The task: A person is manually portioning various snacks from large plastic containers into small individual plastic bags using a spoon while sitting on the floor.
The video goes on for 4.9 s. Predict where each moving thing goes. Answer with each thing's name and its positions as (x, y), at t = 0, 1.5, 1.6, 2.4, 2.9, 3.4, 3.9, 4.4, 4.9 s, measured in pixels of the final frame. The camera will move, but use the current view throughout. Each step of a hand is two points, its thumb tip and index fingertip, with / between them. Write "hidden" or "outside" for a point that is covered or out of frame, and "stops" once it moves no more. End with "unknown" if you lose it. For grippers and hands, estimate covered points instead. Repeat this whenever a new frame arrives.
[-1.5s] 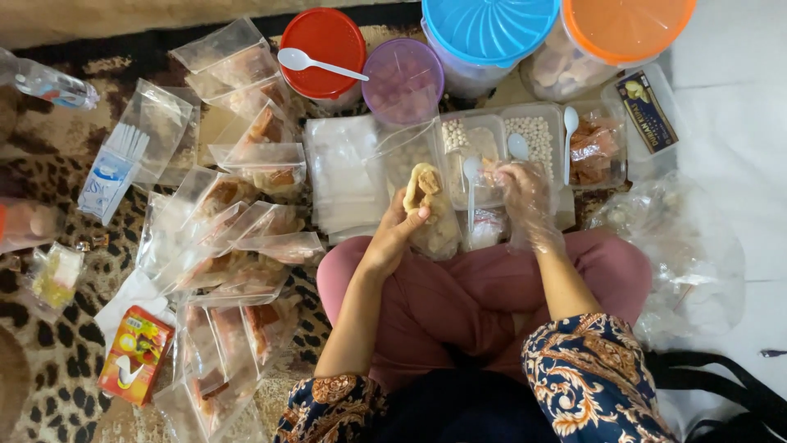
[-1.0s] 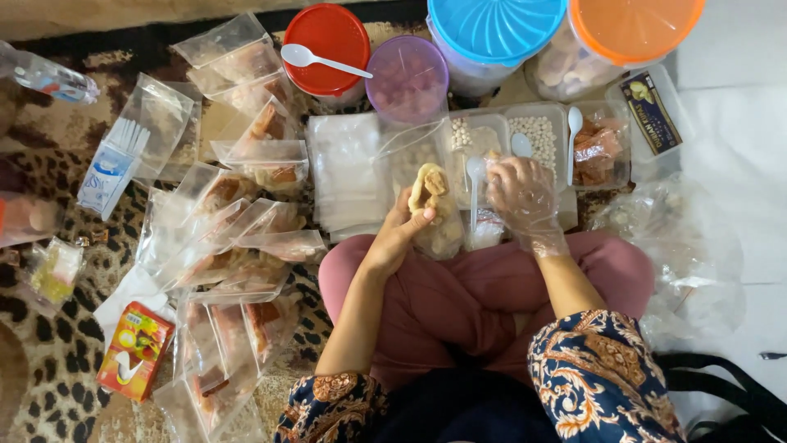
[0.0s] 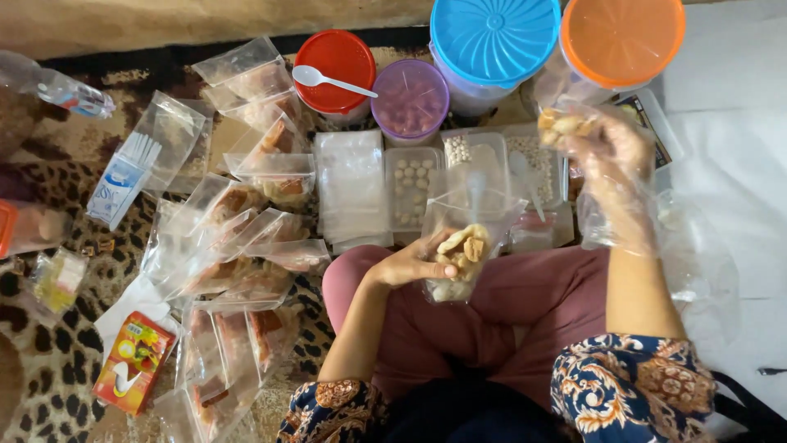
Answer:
large clear zip bag of snacks: (462, 244) (462, 278) (463, 278) (461, 268) (456, 267) (455, 266) (453, 263) (455, 262) (427, 211)
bunch of tan snack pieces: (564, 126) (479, 266) (480, 264) (471, 260) (468, 257) (466, 259) (463, 258) (460, 265) hidden
left hand: (456, 271)/(471, 240) (455, 306)/(472, 280) (456, 306)/(472, 281) (453, 293)/(474, 262) (454, 287)/(474, 262) (453, 287)/(472, 259) (456, 280)/(471, 248) (460, 285)/(471, 260) (431, 224)/(431, 193)
right hand: (556, 137)/(563, 118) (496, 251)/(473, 247) (497, 245)/(485, 241) (493, 201)/(480, 222) (477, 256)/(485, 244) (470, 245)/(468, 258) (459, 230)/(442, 244) (448, 235)/(440, 254) (517, 103)/(509, 104)

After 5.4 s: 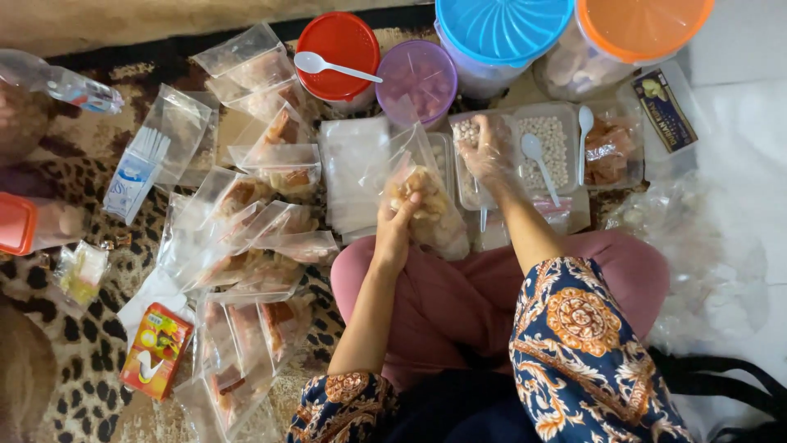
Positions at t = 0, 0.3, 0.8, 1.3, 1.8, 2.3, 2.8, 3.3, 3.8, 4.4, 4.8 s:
large clear zip bag of snacks: (421, 199) (420, 201) (420, 204) (448, 233) (461, 254) (455, 263) (448, 258) (449, 253) (450, 253) (421, 209) (434, 221)
small packet of white balls: (465, 133) (469, 139) (467, 137) (500, 130) (467, 198) (454, 244) (445, 236) (443, 235) (437, 232) (391, 195) (409, 204)
small packet of beige powder: hidden hidden hidden hidden hidden (453, 147) (453, 147) (453, 147) (453, 147) (471, 134) (480, 142)
left hand: (419, 194)/(408, 172) (423, 196)/(408, 168) (422, 198)/(406, 170) (450, 232)/(451, 203) (461, 265)/(472, 231) (467, 266)/(473, 239) (434, 220)/(457, 195) (464, 261)/(462, 204) (463, 252)/(456, 234) (416, 196)/(410, 193) (438, 213)/(433, 202)
right hand: (462, 140)/(475, 118) (481, 157)/(487, 135) (474, 145)/(483, 133) (490, 141)/(492, 118) (484, 191)/(476, 170) (471, 244)/(462, 229) (454, 226)/(460, 225) (454, 222)/(457, 220) (441, 216)/(437, 203) (467, 132)/(489, 107) (476, 140)/(481, 137)

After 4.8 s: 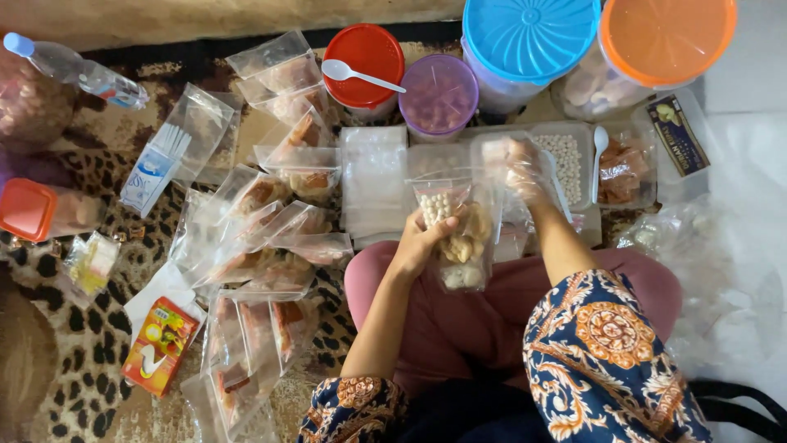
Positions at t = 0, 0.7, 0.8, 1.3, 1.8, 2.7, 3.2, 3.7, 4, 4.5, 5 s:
large clear zip bag of snacks: (457, 225) (473, 252) (474, 254) (475, 255) (473, 255) (469, 257) (469, 255) stops
small packet of white balls: (435, 207) (462, 230) (461, 229) (462, 232) (465, 233) (466, 241) (463, 237) (459, 239) (455, 242) (449, 229) (449, 228)
small packet of beige powder: (496, 155) (502, 175) (503, 169) (508, 180) (509, 222) (489, 250) (489, 245) (488, 246) (486, 245) (483, 236) (483, 237)
left hand: (462, 218)/(457, 207) (475, 251)/(485, 224) (476, 253)/(486, 225) (476, 255)/(481, 236) (478, 255)/(485, 233) (459, 221)/(478, 208) (451, 215)/(472, 208) (451, 211)/(473, 188) (449, 211)/(471, 191) (477, 246)/(469, 205) (479, 246)/(474, 209)
right hand: (494, 152)/(499, 150) (511, 161)/(507, 153) (514, 153)/(511, 148) (515, 171)/(504, 167) (502, 195)/(491, 219) (486, 242)/(484, 233) (477, 229)/(481, 222) (472, 235)/(459, 224) (469, 232)/(476, 233) (446, 215)/(451, 214) (482, 203)/(483, 197)

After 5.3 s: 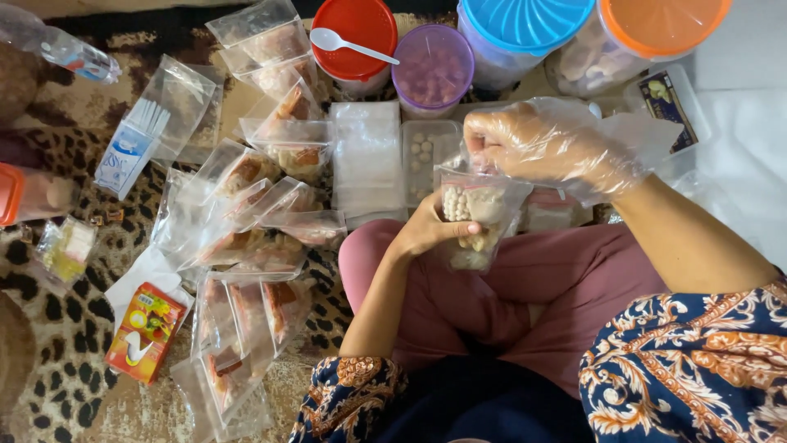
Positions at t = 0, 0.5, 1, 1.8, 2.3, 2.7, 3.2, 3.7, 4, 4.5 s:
large clear zip bag of snacks: (477, 219) (447, 197) (399, 180) (497, 226) (509, 220) (511, 218) (505, 223) (493, 227) (486, 231) (486, 231)
small packet of white balls: (456, 203) (418, 197) (371, 194) (472, 206) (487, 205) (488, 203) (484, 205) (475, 210) stops
small packet of beige powder: (487, 206) (441, 181) (388, 169) (495, 200) (512, 201) (514, 200) (508, 203) (500, 205) stops
small packet of red seasoning: hidden hidden hidden (624, 147) (625, 144) (630, 143) (639, 152) (613, 179) (604, 174) (610, 190)
left hand: (482, 232)/(478, 196) (447, 203)/(438, 189) (404, 183)/(372, 171) (501, 224)/(491, 206) (520, 221)/(508, 204) (524, 220)/(511, 203) (517, 226)/(504, 211) (507, 228)/(491, 210) (501, 230)/(484, 212) (500, 231)/(485, 212)
right hand: (481, 161)/(487, 154) (616, 96)/(610, 84) (575, 177)/(574, 174) (641, 151)/(653, 145) (632, 144)/(641, 146) (673, 141)/(663, 141) (634, 163)/(657, 134) (621, 177)/(640, 153) (602, 192)/(612, 167) (628, 179)/(615, 174)

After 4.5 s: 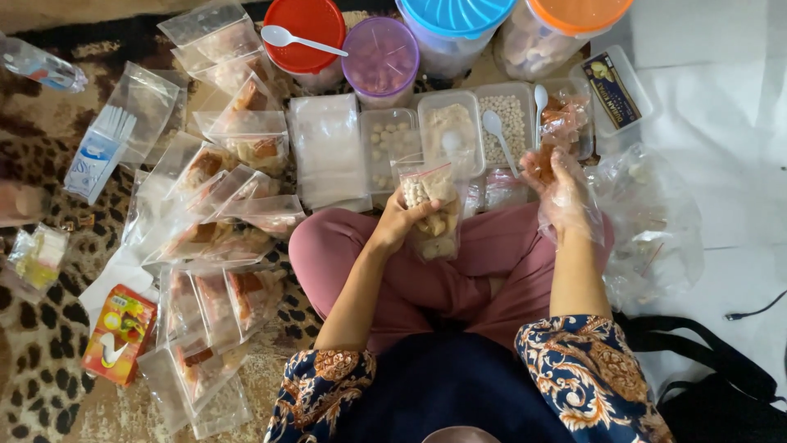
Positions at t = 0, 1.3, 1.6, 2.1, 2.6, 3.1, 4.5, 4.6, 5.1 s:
large clear zip bag of snacks: (429, 208) (449, 232) (449, 231) (449, 235) (449, 233) (445, 236) (441, 240) stops
small packet of white balls: (413, 192) (432, 214) (431, 213) (435, 217) (435, 215) (438, 217) (438, 226) (437, 224) (430, 218)
small packet of beige powder: (438, 186) (460, 223) (460, 223) (464, 228) (464, 226) (463, 233) (451, 240) stops
small packet of red seasoning: (545, 164) (473, 160) (485, 179) (486, 190) (483, 191) (486, 207) (471, 229) stops
left hand: (440, 206)/(428, 191) (453, 237)/(451, 220) (453, 237)/(451, 218) (456, 244)/(457, 221) (449, 242)/(459, 219) (454, 244)/(458, 223) (438, 195)/(450, 214) (440, 202)/(446, 191) (456, 246)/(429, 173)
right hand: (558, 151)/(549, 148) (484, 163)/(477, 153) (496, 170)/(488, 175) (490, 175)/(486, 176) (480, 175)/(482, 183) (473, 196)/(482, 193) (476, 239)/(452, 209) (473, 237)/(450, 204) (460, 233)/(449, 215)

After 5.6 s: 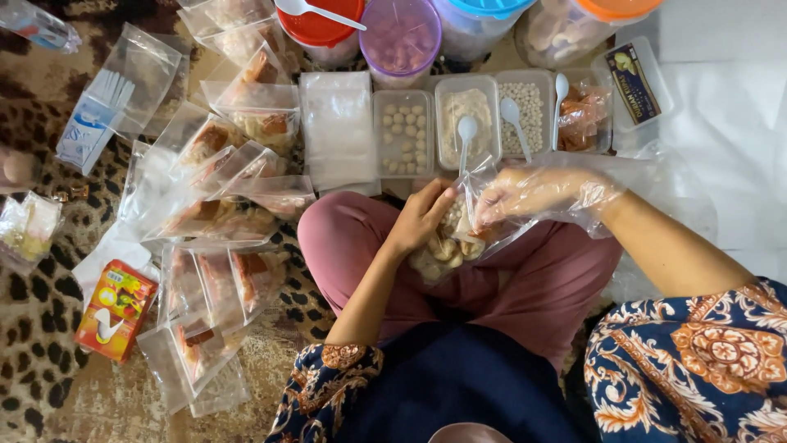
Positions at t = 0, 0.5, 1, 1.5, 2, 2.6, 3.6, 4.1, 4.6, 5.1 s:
large clear zip bag of snacks: (457, 230) (458, 229) (457, 226) (468, 222) (468, 219) (471, 237) (471, 248) (464, 244) stops
small packet of beige powder: (466, 226) (463, 227) (465, 213) (473, 201) (472, 201) hidden hidden hidden hidden hidden
small packet of red seasoning: (487, 224) (486, 229) (485, 222) (494, 210) (491, 212) (498, 222) (502, 230) (492, 232) (489, 239) (489, 238)
left hand: (453, 190)/(460, 187) (450, 184)/(450, 193) (441, 178)/(443, 187) (476, 224)/(469, 189) (475, 221)/(467, 205) (483, 219)/(487, 190) (486, 207)/(491, 206) (474, 210)/(479, 197) (471, 207)/(478, 208) (471, 204)/(473, 215)
right hand: (477, 222)/(475, 218) (473, 224)/(471, 224) (477, 215)/(483, 212) (485, 182)/(483, 177) (497, 186)/(485, 173) (496, 193)/(479, 184) (487, 200)/(494, 194) (490, 202)/(489, 200) (484, 203)/(468, 193) (486, 207)/(472, 200)

